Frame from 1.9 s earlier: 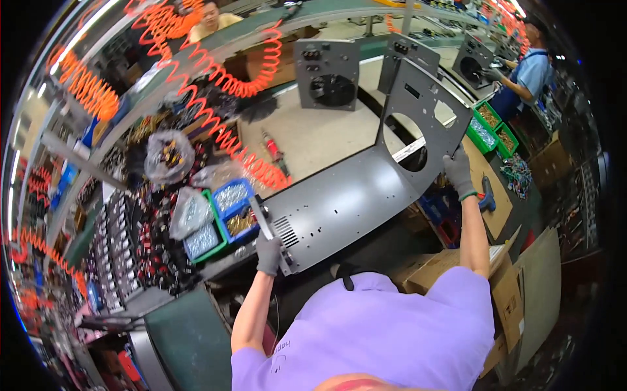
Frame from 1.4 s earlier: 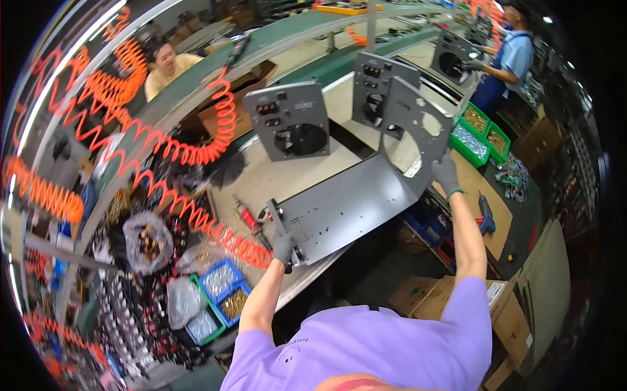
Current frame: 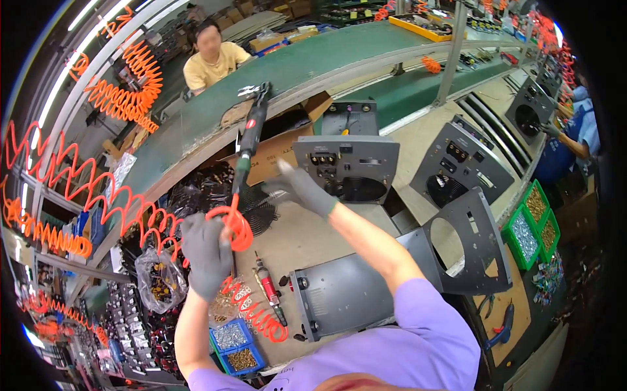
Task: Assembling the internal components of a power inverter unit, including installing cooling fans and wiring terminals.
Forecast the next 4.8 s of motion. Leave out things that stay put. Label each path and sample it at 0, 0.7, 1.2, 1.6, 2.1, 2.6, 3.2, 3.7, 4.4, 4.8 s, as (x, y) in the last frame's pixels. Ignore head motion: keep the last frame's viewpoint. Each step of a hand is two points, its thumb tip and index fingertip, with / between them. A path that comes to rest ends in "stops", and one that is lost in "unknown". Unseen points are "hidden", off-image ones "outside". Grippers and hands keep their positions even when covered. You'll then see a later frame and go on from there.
black pneumatic ratchet wrench: (253, 127) (361, 302) (335, 313) (333, 310) (335, 309) (341, 313) (342, 343) (343, 343) (352, 319) (297, 97)
left hand: (227, 230)/(224, 227) (285, 325)/(288, 324) (320, 295)/(323, 292) (313, 297)/(314, 294) (311, 293)/(309, 288) (311, 285)/(305, 280) (309, 289)/(299, 283) (307, 284)/(294, 279) (314, 284)/(302, 275) (314, 287)/(302, 281)
right hand: (283, 161)/(274, 169) (353, 286)/(349, 289) (331, 310)/(330, 310) (327, 313)/(329, 309) (329, 314)/(330, 309) (337, 318)/(338, 315) (337, 353)/(339, 350) (336, 355)/(340, 350) (352, 330)/(352, 317) (302, 91)/(300, 94)

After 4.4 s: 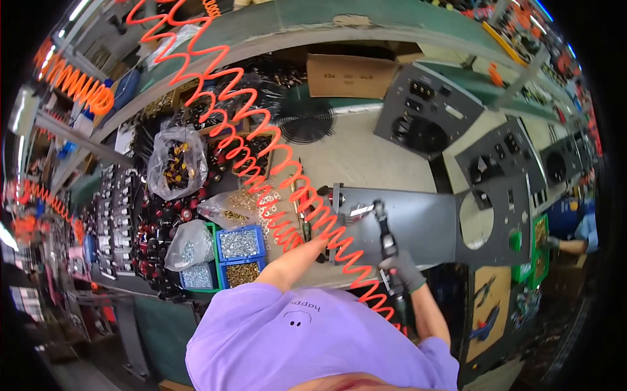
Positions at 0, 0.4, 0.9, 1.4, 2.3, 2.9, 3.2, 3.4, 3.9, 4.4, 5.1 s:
gray L-shaped metal inverter chassis: (416, 227) (407, 222) (382, 229) (357, 234) (285, 274) (391, 218) (385, 213) stops
black pneumatic ratchet wrench: (389, 249) (416, 33) (399, 15) stops
left hand: (339, 213)/(328, 202) (340, 216)/(328, 206) (342, 209)/(330, 202) (324, 236)/(324, 230) (314, 250)/(317, 245) (214, 219)/(215, 213) (172, 169)/(171, 162) (182, 158)/(176, 151) (185, 167)/(179, 163) (208, 173)/(211, 166) (143, 180)/(144, 186)
right hand: (380, 264)/(381, 251) (411, 30)/(406, 31) (388, 119)/(389, 106) (351, 218)/(357, 217) (416, 227)/(383, 203) (478, 227)/(469, 225) (398, 280)/(394, 282) (378, 284)/(374, 285) (364, 273)/(361, 274) (363, 269)/(360, 270) (365, 261)/(362, 262)

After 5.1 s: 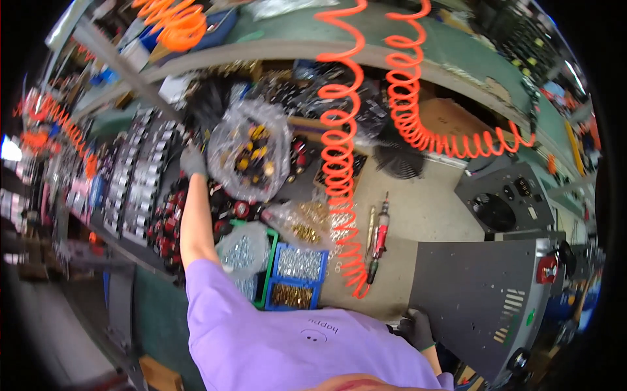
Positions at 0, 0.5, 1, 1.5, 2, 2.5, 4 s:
black cable with round metal connector: hidden hidden hidden (149, 106) (392, 359) (415, 379) (482, 317)
left hand: (191, 144)/(188, 151) (208, 137)/(203, 140) (211, 133)/(208, 142) (176, 141)/(170, 130) (320, 307)/(322, 290) (337, 312)/(329, 295) (272, 302)/(274, 270)
right hand: (411, 310)/(406, 309) (402, 311)/(398, 312) (402, 315)/(399, 315) (394, 311)/(392, 310) (454, 358)/(463, 347) outside (522, 314)/(526, 300)

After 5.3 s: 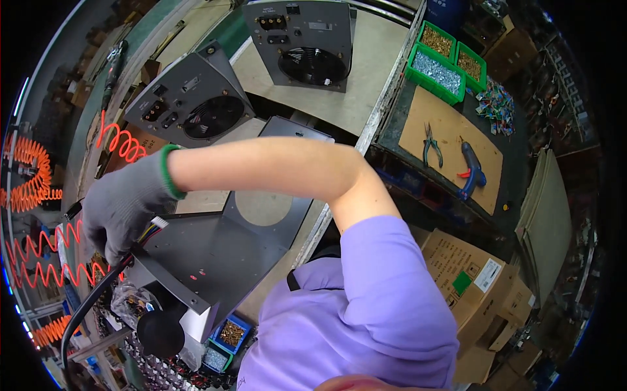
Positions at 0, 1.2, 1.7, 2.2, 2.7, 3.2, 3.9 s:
black cable with round metal connector: (86, 308) (126, 262) stops
red pneumatic screwdriver: (205, 253) (205, 253) (210, 250) (214, 251) (221, 276) (240, 259) (123, 365)
right hand: (121, 260)/(112, 247) (268, 286)/(267, 280) (217, 238)/(202, 237) (215, 235)/(208, 239) (237, 271)/(223, 258) (252, 258)/(241, 244) (170, 363)/(156, 332)

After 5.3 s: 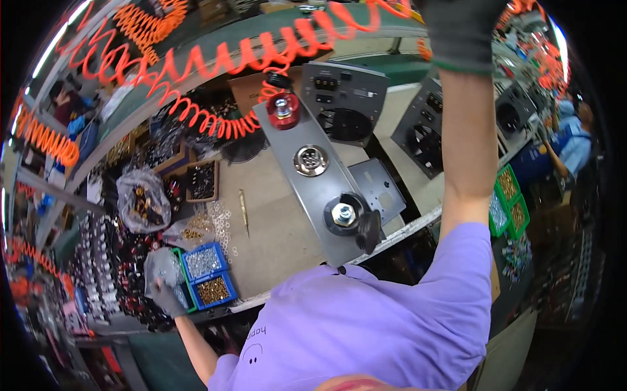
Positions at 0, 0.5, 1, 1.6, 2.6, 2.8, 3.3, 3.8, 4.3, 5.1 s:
red pneumatic screwdriver: hidden (404, 91) (396, 100) (400, 99) (430, 43) (416, 40) (394, 43) (394, 48) (381, 47) (377, 48)
small silver screw: hidden (267, 171) (276, 168) (276, 164) (317, 135) (311, 137) (309, 141) (310, 144) hidden hidden
left hand: (159, 278)/(161, 278) (259, 170)/(266, 175) (266, 168)/(276, 173) (269, 164)/(275, 167) (320, 172)/(313, 137) (308, 173)/(306, 148) (312, 175)/(312, 147) (309, 177)/(308, 150) (310, 176)/(311, 151) (314, 172)/(314, 148)

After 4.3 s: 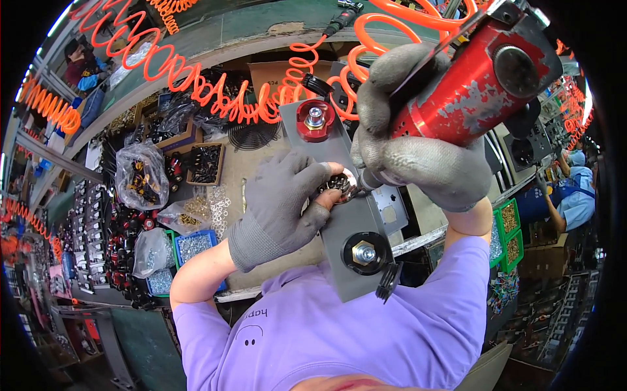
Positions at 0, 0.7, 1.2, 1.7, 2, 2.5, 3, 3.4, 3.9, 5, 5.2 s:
red pneumatic screwdriver: (460, 98) (455, 95) (432, 90) (436, 110) (448, 114) (443, 108) (474, 117) (444, 133) (422, 160) (456, 88) (427, 86)
small silver screw: hidden hidden hidden hidden hidden hidden hidden (242, 191) (289, 191) (301, 195) (299, 188)
left hand: (330, 197)/(335, 171) (335, 194)/(339, 168) (328, 192)/(333, 164) (200, 255)/(198, 254) (170, 285)/(165, 287) (166, 281)/(166, 284) (156, 270)/(159, 269) (233, 194)/(241, 187) (274, 183)/(294, 201) (262, 222)/(268, 222) (271, 227)/(275, 224)
right hand: (389, 152)/(370, 54) (372, 160)/(360, 72) (352, 161)/(339, 60) (411, 145)/(372, 57) (420, 150)/(388, 63) (412, 144)/(392, 53) (442, 153)/(425, 47) (428, 159)/(417, 60) (382, 209)/(371, 81) (386, 138)/(342, 17) (372, 148)/(343, 34)

